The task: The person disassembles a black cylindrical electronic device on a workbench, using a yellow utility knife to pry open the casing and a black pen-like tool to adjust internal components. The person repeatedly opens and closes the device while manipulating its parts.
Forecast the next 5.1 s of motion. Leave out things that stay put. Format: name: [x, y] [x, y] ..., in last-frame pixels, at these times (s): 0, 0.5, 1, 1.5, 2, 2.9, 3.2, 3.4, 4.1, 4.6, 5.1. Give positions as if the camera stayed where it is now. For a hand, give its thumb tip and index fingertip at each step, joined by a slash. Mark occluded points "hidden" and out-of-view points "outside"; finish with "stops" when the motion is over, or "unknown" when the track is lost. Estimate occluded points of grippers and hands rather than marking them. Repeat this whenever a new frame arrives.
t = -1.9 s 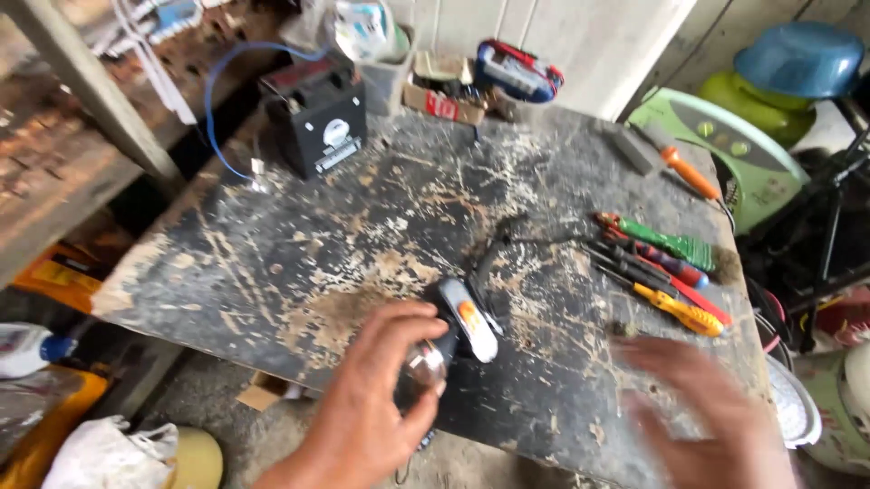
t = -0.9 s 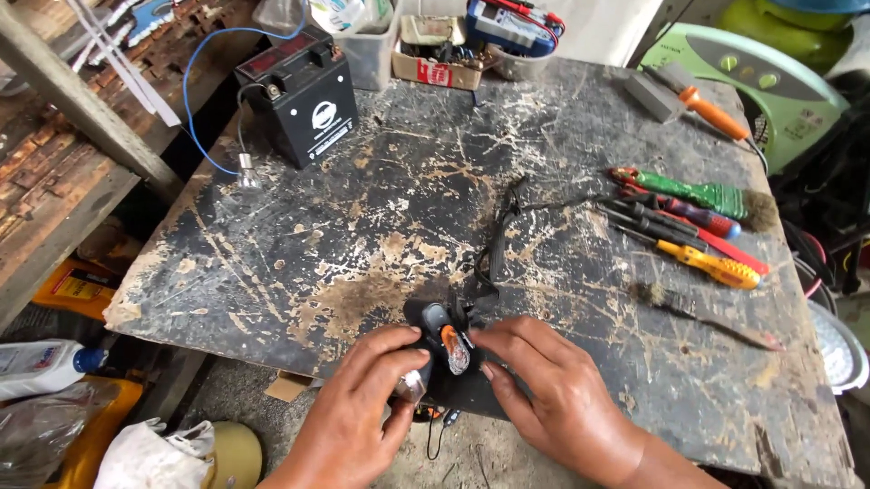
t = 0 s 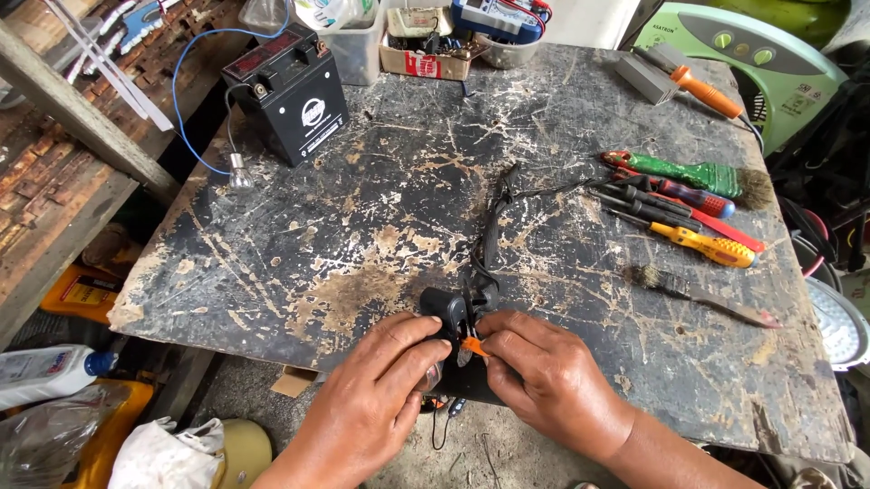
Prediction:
black headlamp with strap: [446, 329] [452, 332] [452, 324] [456, 327] [453, 327] [473, 342] [472, 343] [474, 322] [479, 302] [492, 295] [498, 325]
left hand: [425, 389]/[449, 345] [428, 389]/[456, 350] [437, 387]/[466, 295] [449, 371]/[469, 289] [457, 370]/[468, 290] [484, 398]/[459, 280] [477, 408]/[470, 289] [495, 383]/[466, 295] [473, 338]/[477, 289] [510, 321]/[493, 309] [525, 363]/[519, 346]
right hand: [490, 350]/[486, 351] [499, 353]/[495, 358] [478, 354]/[468, 333] [485, 360]/[489, 361] [478, 364]/[490, 363] [477, 377]/[490, 314] [478, 379]/[495, 322] [480, 361]/[484, 302] [490, 293]/[491, 290] [506, 294]/[507, 291] [503, 344]/[502, 298]

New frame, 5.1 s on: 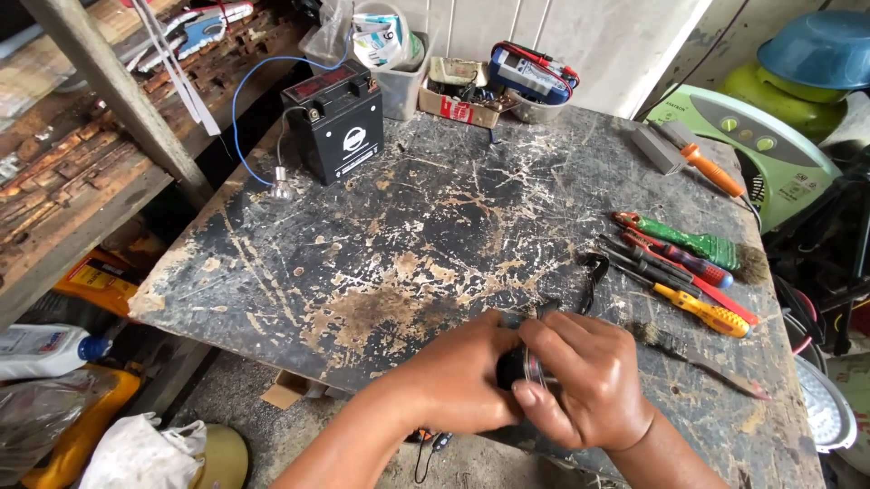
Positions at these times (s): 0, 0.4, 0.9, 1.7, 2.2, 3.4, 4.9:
black headlamp with strap: [514, 364] [499, 360] [498, 338] [495, 344] [503, 352] [491, 351] [500, 343]
left hand: [535, 404]/[528, 387] [525, 390]/[526, 365] [501, 381]/[487, 336] [477, 387]/[491, 290] [516, 373]/[499, 332] [482, 392]/[490, 336] [493, 375]/[474, 289]
right hand: [521, 383]/[519, 339] [511, 359]/[503, 335] [536, 331]/[491, 305] [493, 384]/[501, 316] [502, 392]/[508, 325] [508, 382]/[508, 311] [525, 366]/[530, 312]

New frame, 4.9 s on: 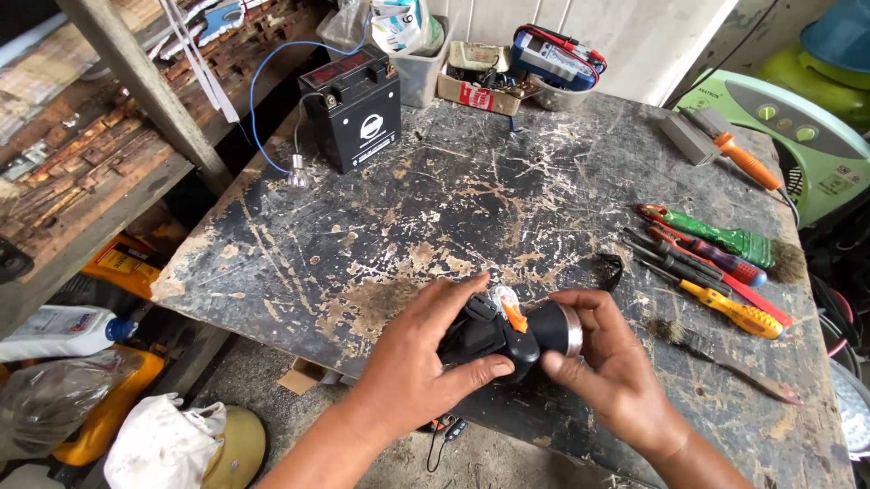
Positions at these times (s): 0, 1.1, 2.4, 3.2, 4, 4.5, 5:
black headlamp with strap: [517, 334] [526, 344] [506, 306] [505, 304] [506, 321] [497, 313] [502, 304]
left hand: [510, 367]/[492, 279] [499, 325]/[484, 374] [477, 308]/[493, 272] [474, 322]/[487, 261] [476, 345]/[500, 279] [481, 349]/[492, 283] [506, 342]/[494, 263]
right hand: [543, 358]/[549, 303] [549, 279]/[562, 333] [547, 325]/[546, 272] [529, 343]/[551, 301] [510, 352]/[523, 299] [510, 356]/[520, 312] [525, 353]/[531, 346]

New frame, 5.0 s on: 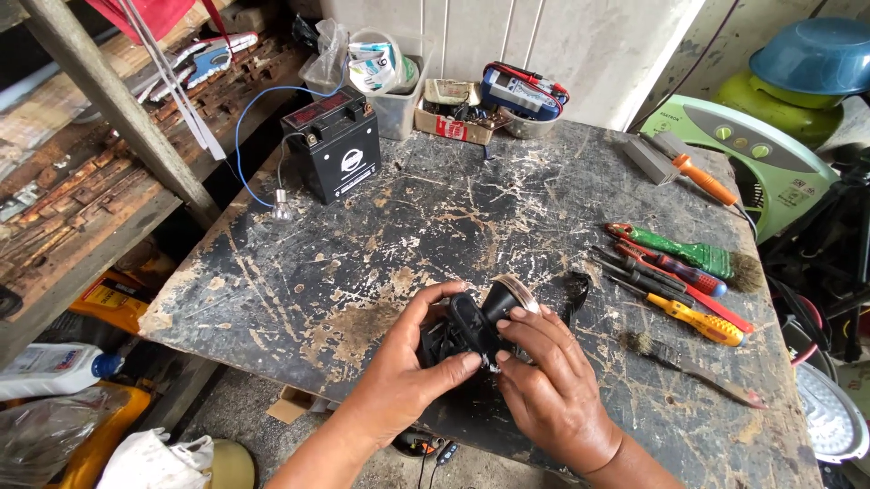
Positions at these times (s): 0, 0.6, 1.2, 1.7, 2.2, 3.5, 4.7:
black headlamp with strap: [476, 323] [458, 324] [474, 330] [467, 329] [469, 338] [459, 353] [514, 359]
yellow-handled screwdriver: [691, 318] [691, 318] [691, 318] [691, 318] [691, 318] [667, 304] [519, 328]
left hand: [479, 359]/[467, 285] [464, 354]/[451, 301] [469, 362]/[465, 310] [464, 358]/[464, 305] [459, 371]/[465, 318] [472, 332]/[468, 330] [512, 296]/[527, 293]
right hand: [500, 369]/[505, 362] [488, 370]/[514, 332] [505, 361]/[528, 295] [506, 355]/[517, 295] [498, 367]/[523, 300] [662, 311]/[665, 294] [511, 343]/[509, 332]

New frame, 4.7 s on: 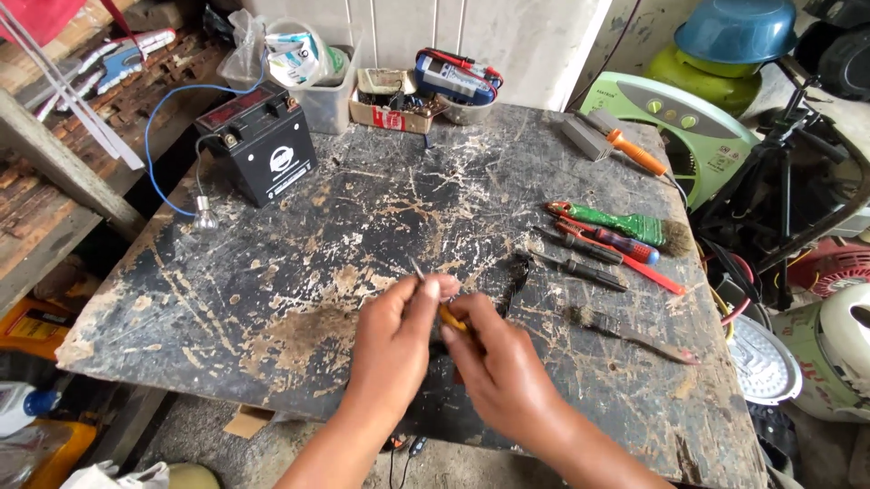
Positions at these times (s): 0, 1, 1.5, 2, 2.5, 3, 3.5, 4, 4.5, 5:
black headlamp with strap: [438, 356] [438, 356] [438, 356] [438, 356] [438, 356] [438, 356] [380, 343] [383, 342] [393, 339] [400, 338]
yellow-handled screwdriver: [449, 316] [488, 347] [456, 359] [442, 403] [432, 415] [478, 382] [465, 381] [460, 390] [467, 384] [473, 388]
left hand: [441, 285]/[460, 280] [437, 343]/[448, 325] [425, 359]/[443, 344] [398, 413]/[405, 411] [405, 434]/[380, 444] [424, 355]/[402, 282] [422, 329]/[388, 305] [424, 322]/[389, 300] [423, 326]/[392, 311] [422, 330]/[396, 304]
right hand: [448, 332]/[446, 321] [473, 362]/[462, 320] [471, 381]/[455, 345] [452, 426]/[446, 389] [443, 444]/[439, 409] [486, 410]/[476, 371] [478, 400]/[466, 357] [467, 406]/[462, 361] [475, 401]/[469, 358] [477, 403]/[471, 363]

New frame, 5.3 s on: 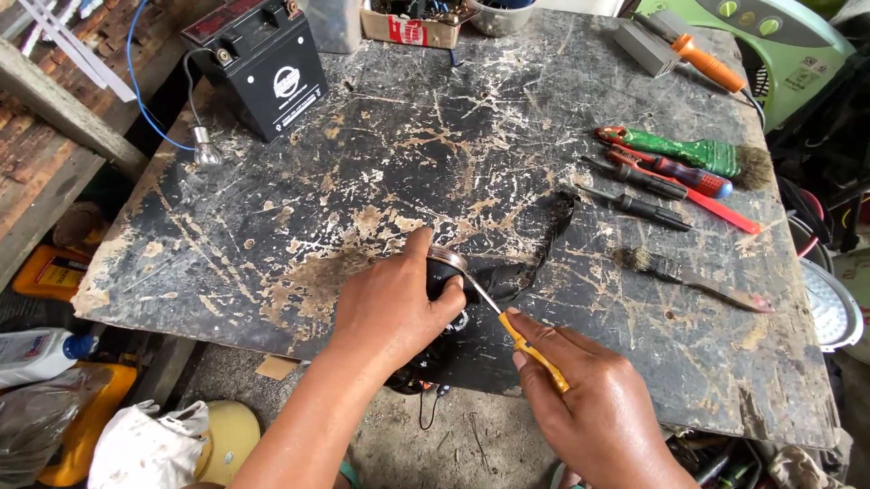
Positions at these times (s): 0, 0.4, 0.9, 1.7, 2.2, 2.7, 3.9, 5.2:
black headlamp with strap: [443, 288] [441, 288] [441, 289] [445, 302] [439, 270] [419, 265] stops
yellow-handled screwdriver: [523, 342] [524, 342] [531, 335] [549, 319] [494, 309] [487, 308] [494, 307] [466, 294]
left hand: [457, 282]/[426, 239] [460, 282]/[425, 236] [459, 282]/[428, 248] [463, 272]/[452, 267] [432, 242]/[451, 229] [430, 245]/[432, 227] [433, 246]/[433, 240] [418, 231]/[439, 225]
right hand: [522, 357]/[509, 313] [522, 358]/[508, 313] [525, 350]/[510, 313] [537, 337]/[541, 296] [486, 335]/[491, 274] [476, 322]/[475, 259] [492, 318]/[474, 262] [515, 314]/[463, 282]

